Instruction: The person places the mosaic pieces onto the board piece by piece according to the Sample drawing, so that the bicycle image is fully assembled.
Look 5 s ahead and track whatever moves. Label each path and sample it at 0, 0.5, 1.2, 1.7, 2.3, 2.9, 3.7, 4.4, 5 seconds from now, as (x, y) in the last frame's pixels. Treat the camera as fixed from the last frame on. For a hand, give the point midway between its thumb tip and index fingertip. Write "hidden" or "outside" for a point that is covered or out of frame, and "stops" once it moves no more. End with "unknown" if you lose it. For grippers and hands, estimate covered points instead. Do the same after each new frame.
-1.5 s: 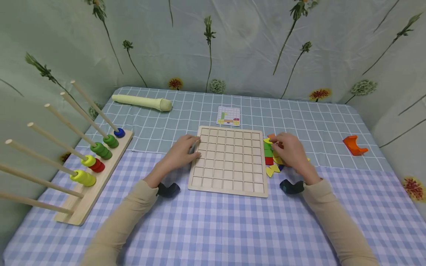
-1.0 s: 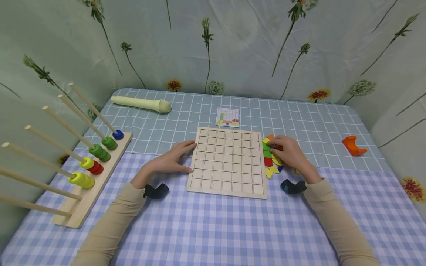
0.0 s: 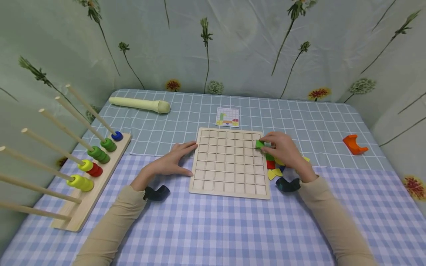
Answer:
green square mosaic tile: (260, 145) (234, 143) (214, 149) stops
green square mosaic tile: (270, 157) (270, 157) (270, 157) (270, 157) (270, 157) (270, 157) (271, 155) (247, 153) (225, 154)
right hand: (259, 145) (232, 143) (211, 149) (219, 147) (260, 151) (272, 156) (270, 156) (246, 154) (222, 156)

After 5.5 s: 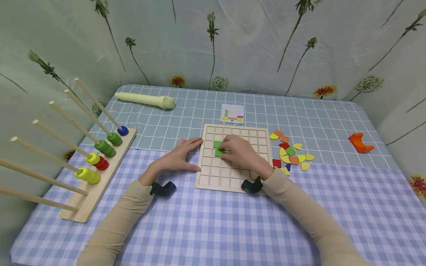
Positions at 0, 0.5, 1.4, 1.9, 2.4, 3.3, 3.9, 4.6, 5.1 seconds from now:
green square mosaic tile: (291, 151) (291, 151) (291, 151) (291, 151) (291, 150) (275, 150) (242, 156) (217, 161) (216, 161)
right hand: (217, 153) (215, 154) (267, 149) (290, 149) (290, 153) (275, 151) (240, 157) (216, 162) (217, 159)

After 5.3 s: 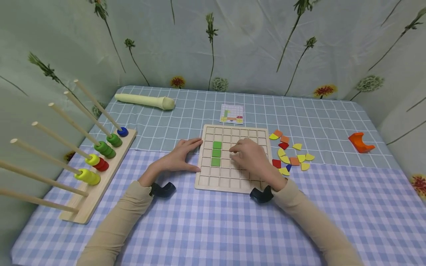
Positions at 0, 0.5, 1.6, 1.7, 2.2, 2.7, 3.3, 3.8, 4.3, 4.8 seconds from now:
yellow quarter-circle mosaic tile: (274, 137) hidden (272, 134) (272, 134) (275, 137) (263, 139) (239, 144) (228, 146) stops
right hand: (229, 154) (265, 142) (270, 134) (270, 135) (274, 137) (261, 138) (235, 143) (224, 146) stops

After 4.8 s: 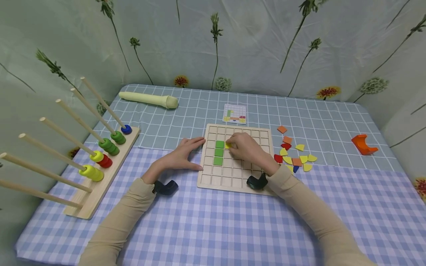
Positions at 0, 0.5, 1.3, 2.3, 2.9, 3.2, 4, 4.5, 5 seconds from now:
yellow quarter-circle mosaic tile: (283, 151) (283, 151) hidden (278, 150) (249, 154) (231, 158) (208, 169) stops
right hand: (225, 146) (233, 146) (278, 148) (278, 151) (248, 155) (230, 161) (207, 170) stops

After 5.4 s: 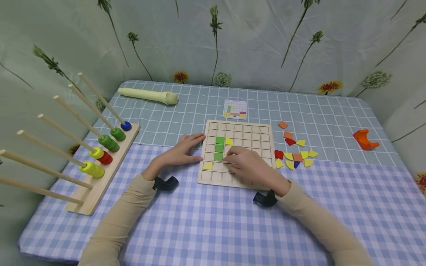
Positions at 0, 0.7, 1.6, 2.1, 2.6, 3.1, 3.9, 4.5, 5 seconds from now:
yellow quarter-circle mosaic tile: (279, 163) hidden (281, 161) (281, 160) (258, 165) (228, 172) (208, 175) stops
right hand: (223, 165) (268, 160) (281, 163) (281, 162) (256, 167) (226, 173) (207, 177) (205, 176) (209, 175)

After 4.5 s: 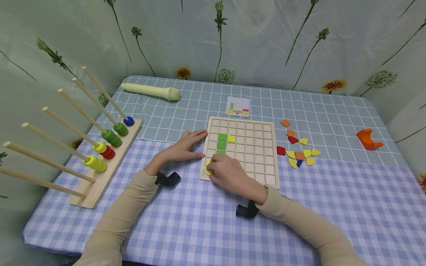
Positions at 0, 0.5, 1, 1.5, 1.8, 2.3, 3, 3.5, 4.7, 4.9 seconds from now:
yellow quarter-circle mosaic tile: (304, 141) (304, 141) (304, 141) (304, 141) (304, 141) (304, 141) (300, 142) (281, 152) (227, 163) (225, 164)
right hand: (207, 173) (211, 172) (242, 159) (282, 147) (296, 144) (303, 142) (299, 145) (277, 153) (224, 166) (222, 168)

